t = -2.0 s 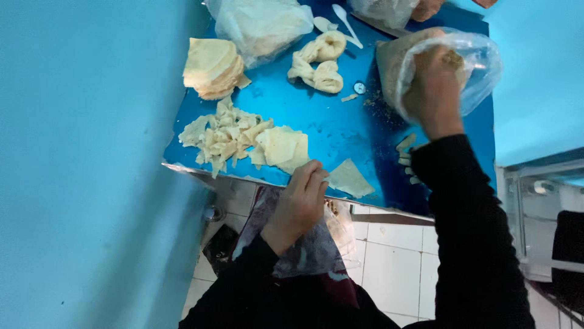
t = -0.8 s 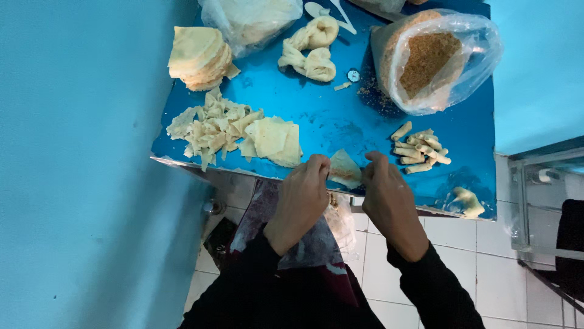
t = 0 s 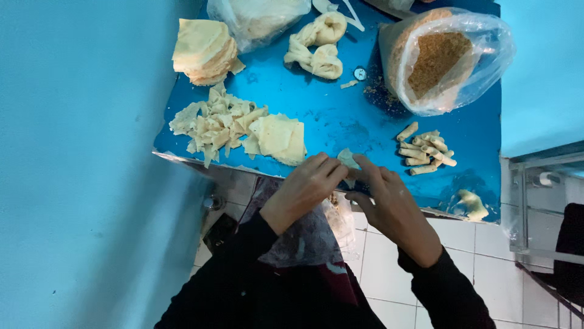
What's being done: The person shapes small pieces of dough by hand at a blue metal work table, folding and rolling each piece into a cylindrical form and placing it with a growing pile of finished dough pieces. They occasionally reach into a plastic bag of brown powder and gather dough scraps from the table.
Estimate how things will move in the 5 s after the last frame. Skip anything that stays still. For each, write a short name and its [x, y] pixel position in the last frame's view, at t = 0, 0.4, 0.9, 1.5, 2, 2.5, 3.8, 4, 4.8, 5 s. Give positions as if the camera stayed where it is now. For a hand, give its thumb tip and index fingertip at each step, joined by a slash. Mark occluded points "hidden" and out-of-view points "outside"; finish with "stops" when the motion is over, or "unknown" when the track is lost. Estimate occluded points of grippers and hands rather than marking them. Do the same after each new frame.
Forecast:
thin pale dough wrapper: [349, 166] [347, 162] [346, 167] [344, 165] [346, 158] hidden [454, 192] stops
thin pale dough wrapper: hidden hidden hidden hidden hidden hidden [357, 174] [397, 167] [340, 161] [336, 164]
left hand: [334, 179]/[340, 172] [335, 174]/[341, 164] [338, 162]/[340, 161] [333, 177]/[337, 163] [347, 170]/[338, 134] [281, 134]/[275, 130] [345, 161]/[353, 156] [333, 153]/[345, 150] [332, 166]/[331, 145] [333, 167]/[325, 137]
right hand: [351, 198]/[358, 159] [351, 166]/[351, 135] [353, 170]/[355, 134] [354, 173]/[357, 145] [366, 185]/[356, 146] [440, 163]/[449, 147] [380, 177]/[398, 146] [395, 166]/[424, 136] [353, 170]/[367, 126] [347, 168]/[364, 127]

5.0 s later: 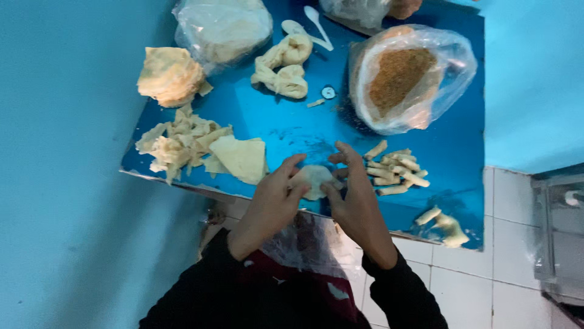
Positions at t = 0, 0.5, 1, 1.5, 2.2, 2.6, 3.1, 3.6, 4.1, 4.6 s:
thin pale dough wrapper: [427, 216] [427, 216] [427, 216] [427, 216] [428, 213] [401, 165] hidden hidden hidden hidden
thin pale dough wrapper: [313, 182] [306, 184] [320, 187] [316, 193] [313, 193] [315, 192] [314, 193] [316, 191] [322, 191] [317, 189]
left hand: [310, 184]/[303, 154] [293, 214]/[301, 195] [308, 221]/[310, 198] [297, 218]/[301, 203] [295, 217]/[300, 204] [298, 216]/[304, 202] [292, 212]/[300, 203] [292, 211]/[306, 200] [301, 215]/[312, 200] [296, 210]/[306, 197]
right hand: [323, 186]/[339, 145] [330, 190]/[340, 159] [337, 191]/[343, 165] [460, 256]/[444, 222] [450, 237]/[446, 211] [428, 177]/[454, 142] [495, 240]/[471, 201] [435, 236]/[409, 214] [355, 188]/[335, 163] [426, 127]/[412, 111]

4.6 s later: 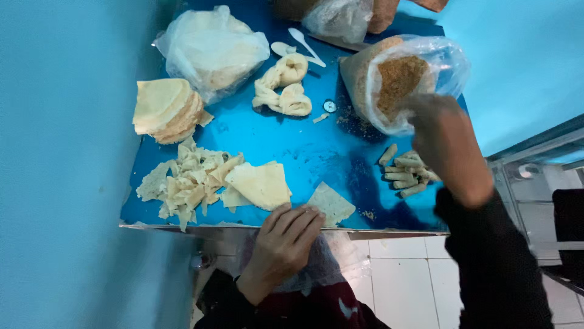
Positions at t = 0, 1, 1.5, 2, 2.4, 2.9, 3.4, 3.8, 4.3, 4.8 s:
thin pale dough wrapper: [329, 205] [330, 206] [323, 204] [331, 203] [332, 201] [329, 200] [325, 194] [326, 197] [323, 188] [326, 199]
left hand: [312, 231]/[321, 215] [310, 219]/[301, 211] [306, 215]/[299, 210] [317, 215]/[314, 210] [317, 231]/[329, 209] [320, 223]/[326, 214] [319, 221]/[321, 205] [318, 198]/[319, 198] [312, 209]/[314, 199] [330, 228]/[318, 195]
right hand: [421, 126]/[406, 113] [371, 146]/[375, 134] [349, 216]/[335, 200] [356, 207]/[350, 184] [356, 207]/[355, 182] [344, 239]/[341, 188] [339, 208]/[329, 175] [336, 199]/[328, 165] [339, 199]/[328, 174] [360, 229]/[340, 200]

